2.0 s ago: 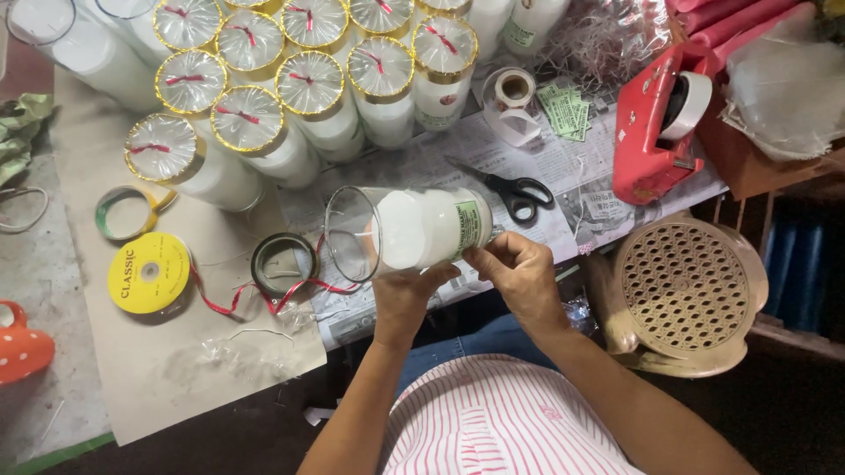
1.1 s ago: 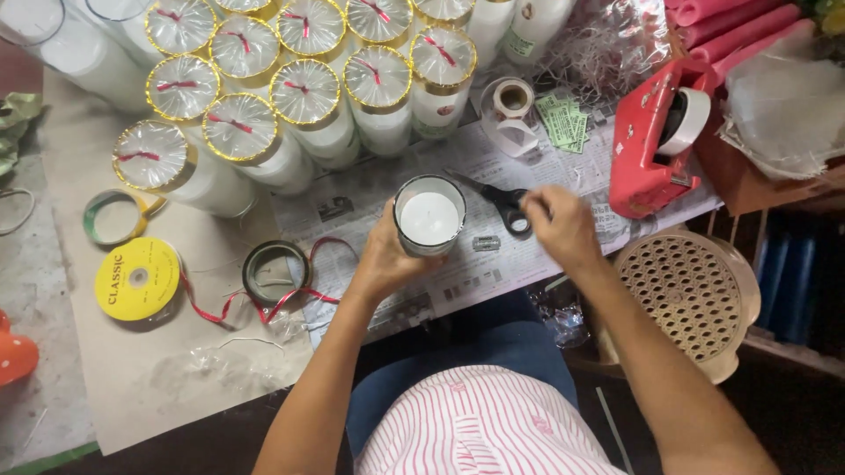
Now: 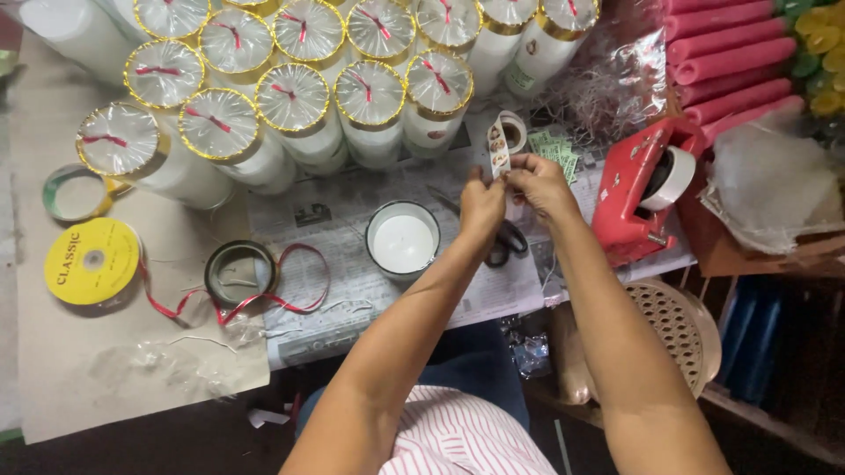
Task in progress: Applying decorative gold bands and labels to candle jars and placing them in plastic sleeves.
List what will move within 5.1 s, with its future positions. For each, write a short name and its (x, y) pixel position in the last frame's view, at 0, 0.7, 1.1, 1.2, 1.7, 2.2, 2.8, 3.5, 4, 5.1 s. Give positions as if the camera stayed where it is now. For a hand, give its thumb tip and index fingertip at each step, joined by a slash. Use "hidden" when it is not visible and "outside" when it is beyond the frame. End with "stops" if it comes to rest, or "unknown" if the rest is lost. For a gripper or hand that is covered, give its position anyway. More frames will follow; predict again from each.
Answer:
clear glass jar with white candle: (404, 241) (404, 241) (404, 241) (404, 241) (404, 241) (404, 241) (410, 229) (402, 265) (399, 241) (400, 222)
small oval picture sticker: hidden hidden (557, 158) (534, 162) (498, 247) (475, 281) (462, 273) (407, 249) (415, 255) hidden
roll of shiny gold tape: (240, 274) (240, 274) (240, 274) (240, 274) (240, 274) (240, 274) (240, 274) (240, 274) (240, 274) (225, 252)
left hand: (501, 175)/(483, 169) (501, 167)/(507, 158) (501, 179)/(488, 154) (516, 184)/(520, 165) (486, 272)/(497, 240) (456, 310)/(470, 272) (417, 220)/(418, 189) (376, 214)/(409, 228) (385, 240)/(407, 196) (255, 274)/(250, 271)
right hand: (499, 173)/(504, 164) (509, 158)/(509, 157) (549, 147)/(544, 144) (547, 164)/(537, 159) (511, 245)/(510, 240) (485, 284)/(484, 285) (474, 279)/(470, 279) (411, 253)/(416, 254) (384, 272)/(422, 202) (439, 304)/(438, 277)

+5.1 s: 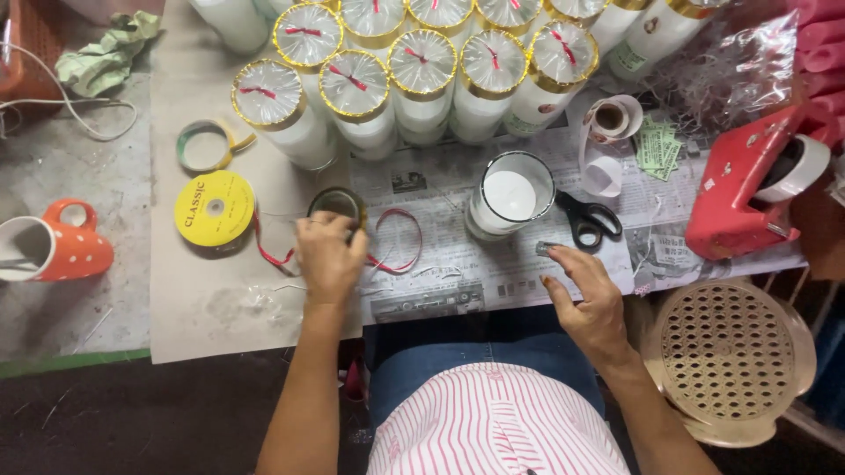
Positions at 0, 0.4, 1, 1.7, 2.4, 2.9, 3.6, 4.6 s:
roll of shiny gold tape: (337, 211) (399, 234) (497, 303) (496, 311) (497, 315) (496, 287) (487, 280) (492, 297)
left hand: (361, 234)/(355, 232) (376, 257)/(396, 243) (468, 321)/(480, 294) (473, 323)/(490, 300) (477, 327)/(496, 309) (505, 319)/(502, 299) (506, 313)/(502, 298) (518, 327)/(512, 301)
right hand: (545, 278)/(549, 249) (528, 295)/(525, 266) (532, 305)/(520, 282) (531, 309)/(511, 298) (522, 309)/(510, 305) (545, 283)/(535, 271) (530, 278)/(529, 280) (528, 290)/(522, 283)

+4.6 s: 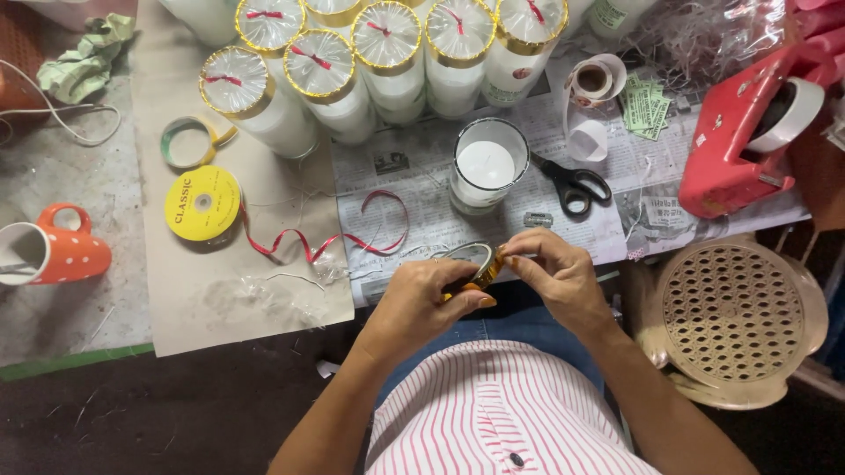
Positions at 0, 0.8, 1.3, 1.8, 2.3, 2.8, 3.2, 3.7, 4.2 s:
roll of shiny gold tape: (465, 269) (403, 208) (383, 171) (384, 169) (387, 164) (384, 162) (386, 166) (386, 154) (407, 153)
left hand: (491, 297)/(486, 272) (450, 234)/(419, 247) (426, 196)/(405, 209) (428, 193)/(407, 202) (431, 188)/(408, 197) (429, 186)/(409, 191) (430, 188)/(410, 194) (430, 174)/(410, 182) (450, 179)/(424, 187)
right hand: (504, 260)/(497, 254) (526, 199)/(527, 201) (529, 199)/(530, 195) (530, 197)/(531, 194) (527, 183)/(530, 180) (528, 167)/(533, 162) (535, 168)/(539, 154) (455, 200)/(522, 126) (480, 211)/(503, 117)

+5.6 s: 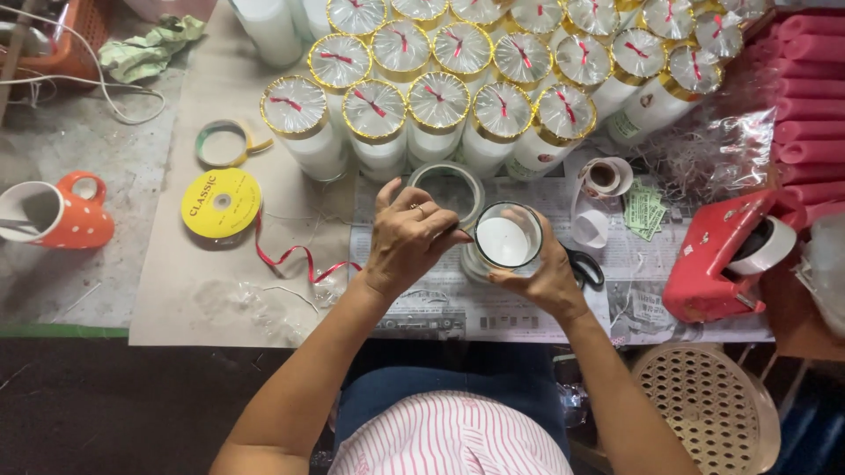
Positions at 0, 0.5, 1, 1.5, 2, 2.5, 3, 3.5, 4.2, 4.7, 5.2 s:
clear glass jar with white candle: (503, 241) (502, 240) (503, 239) (496, 246) (499, 242) (495, 242) (497, 249) (495, 248) (486, 251) (490, 244) (491, 254)
roll of shiny gold tape: (444, 195) (432, 231) (428, 212) (440, 199) (427, 241) (423, 222) (422, 185) (440, 199) (415, 231) (416, 229) (429, 192)
left hand: (473, 234)/(452, 226) (476, 257)/(452, 263) (453, 246)/(431, 243) (463, 233)/(445, 226) (470, 262)/(451, 267) (452, 257)/(434, 256) (450, 218)/(432, 213) (464, 230)/(449, 222) (453, 261)/(434, 258) (451, 263)/(438, 260) (453, 228)/(441, 221)
right hand: (484, 278)/(516, 204) (478, 285)/(543, 215) (464, 257)/(535, 217) (472, 282)/(514, 206) (487, 290)/(521, 202) (455, 261)/(527, 219) (470, 275)/(523, 216) (485, 290)/(508, 205) (452, 292)/(526, 231) (453, 267)/(521, 218) (474, 288)/(519, 212)

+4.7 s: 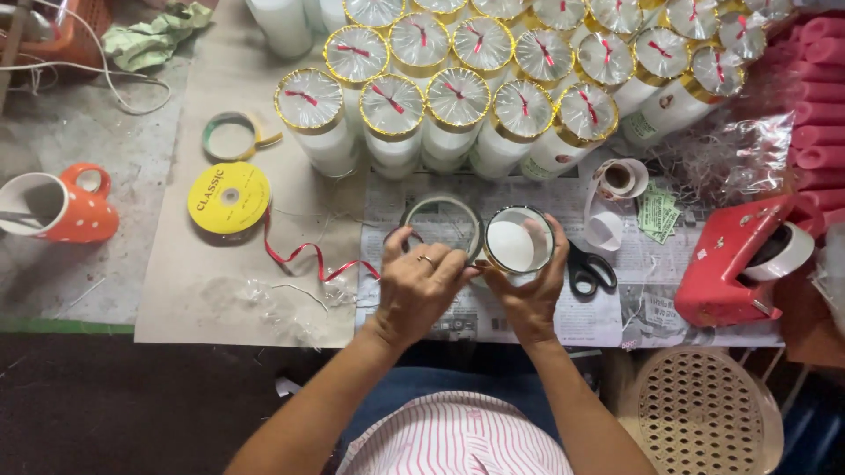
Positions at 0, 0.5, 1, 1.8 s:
roll of shiny gold tape: (441, 228) (454, 190) (454, 205) (447, 240)
left hand: (476, 264)/(463, 260) (478, 228)/(466, 221) (478, 241)/(467, 231) (493, 260)/(473, 264)
right hand: (474, 267)/(546, 219) (496, 289)/(543, 212) (504, 294)/(548, 197) (488, 257)/(553, 214)

